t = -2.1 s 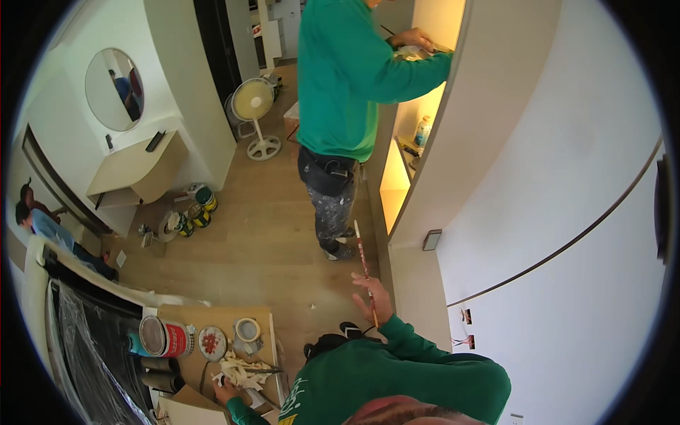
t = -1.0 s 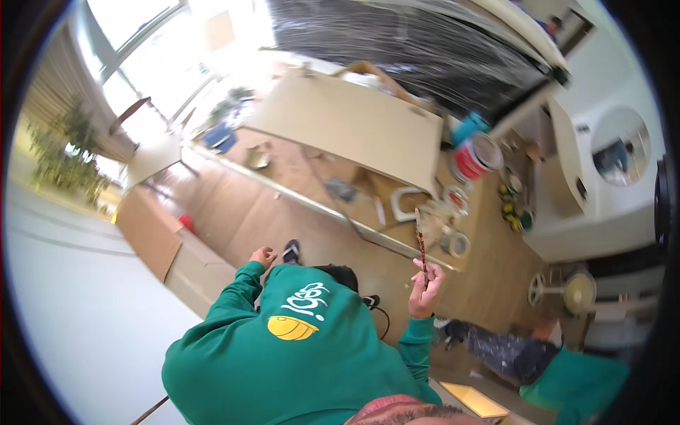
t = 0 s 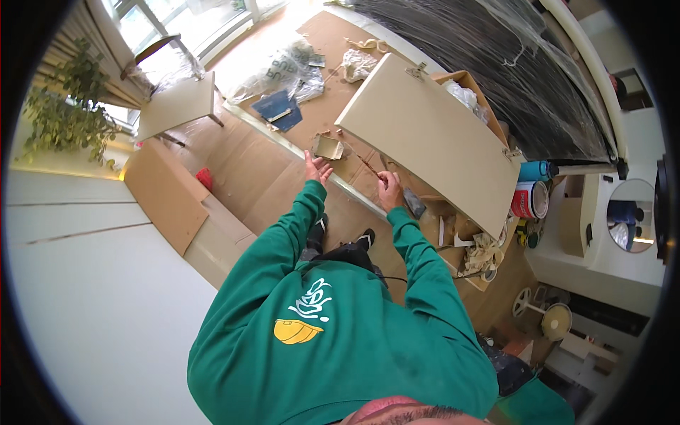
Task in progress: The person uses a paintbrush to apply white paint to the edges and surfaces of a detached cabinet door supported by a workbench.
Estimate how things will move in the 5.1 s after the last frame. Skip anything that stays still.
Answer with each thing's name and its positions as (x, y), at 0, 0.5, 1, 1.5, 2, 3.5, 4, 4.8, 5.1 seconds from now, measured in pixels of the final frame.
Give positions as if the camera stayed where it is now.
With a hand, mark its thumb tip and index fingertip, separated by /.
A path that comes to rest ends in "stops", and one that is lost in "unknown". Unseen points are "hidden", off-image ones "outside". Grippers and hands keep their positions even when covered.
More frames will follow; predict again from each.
thin red-handled paintbrush: (363, 160) (344, 153) (341, 148) (344, 146) (353, 156) stops
roll of masking tape: (489, 273) (489, 273) (489, 273) (489, 273) (489, 273) (502, 278) (504, 290) (435, 254) (474, 256)
left hand: (304, 150)/(321, 157) (293, 182)/(303, 186) (258, 230)/(263, 235) (312, 186)/(307, 171) (353, 159)/(350, 123) (471, 294)/(478, 284) (495, 275)/(494, 267) (384, 206)/(383, 207) (317, 139)/(318, 134)
right hand: (380, 180)/(380, 175) (360, 165)/(359, 159) (353, 167)/(356, 155) (356, 168)/(360, 152) (379, 237)/(390, 223) (493, 283)/(496, 280) (496, 305)/(501, 297) (435, 268)/(441, 249) (475, 264)/(481, 244)

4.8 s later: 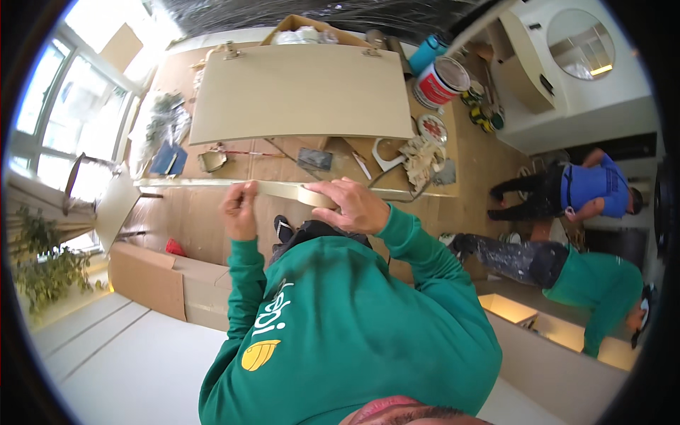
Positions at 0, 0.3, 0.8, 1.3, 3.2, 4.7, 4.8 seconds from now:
roll of masking tape: (317, 197) (373, 171) (368, 125) (366, 131) (377, 133) (342, 119) (341, 119)
left hand: (249, 185)/(251, 186) (178, 170)/(179, 166) (182, 133)/(175, 134) (190, 139)/(187, 138) (191, 143)/(174, 135) (180, 156)/(176, 155) (180, 155)/(176, 155)
right hand: (320, 211)/(314, 189) (373, 179)/(363, 155) (368, 131)/(350, 120) (375, 139)/(356, 125) unknown

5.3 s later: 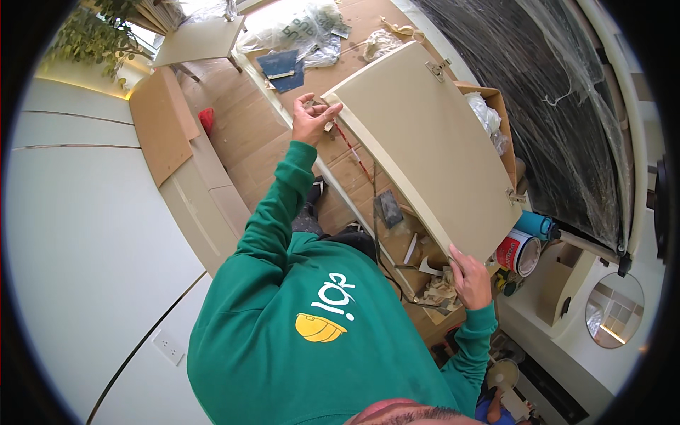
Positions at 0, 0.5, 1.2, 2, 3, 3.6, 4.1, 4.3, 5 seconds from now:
roll of masking tape: (458, 260) (458, 261) (457, 259) (453, 255) (485, 269) (457, 255) stops
left hand: (339, 108)/(313, 96) (337, 101)/(315, 94) (329, 97)/(315, 93) (334, 105)/(315, 96) (332, 99)/(320, 95) (329, 97)/(321, 96) (328, 98)/(326, 99) (342, 113)/(330, 102) (352, 126)/(337, 110)
right hand: (455, 264)/(455, 246) (455, 263)/(454, 246) (454, 261)/(454, 245) (450, 257)/(446, 246) (482, 275)/(480, 259) (456, 256)/(449, 246) stops

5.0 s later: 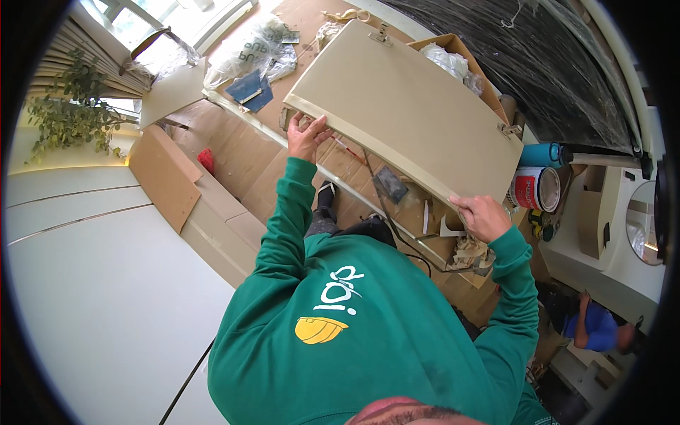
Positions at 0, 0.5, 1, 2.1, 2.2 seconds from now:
roll of masking tape: (464, 206) (477, 210) stops
left hand: (322, 118)/(307, 109) (281, 96)/(265, 88) (288, 100)/(282, 96) (287, 95)/(283, 94) (288, 94)/(283, 93)
right hand: (464, 207)/(455, 200) (475, 210)/(467, 199) stops

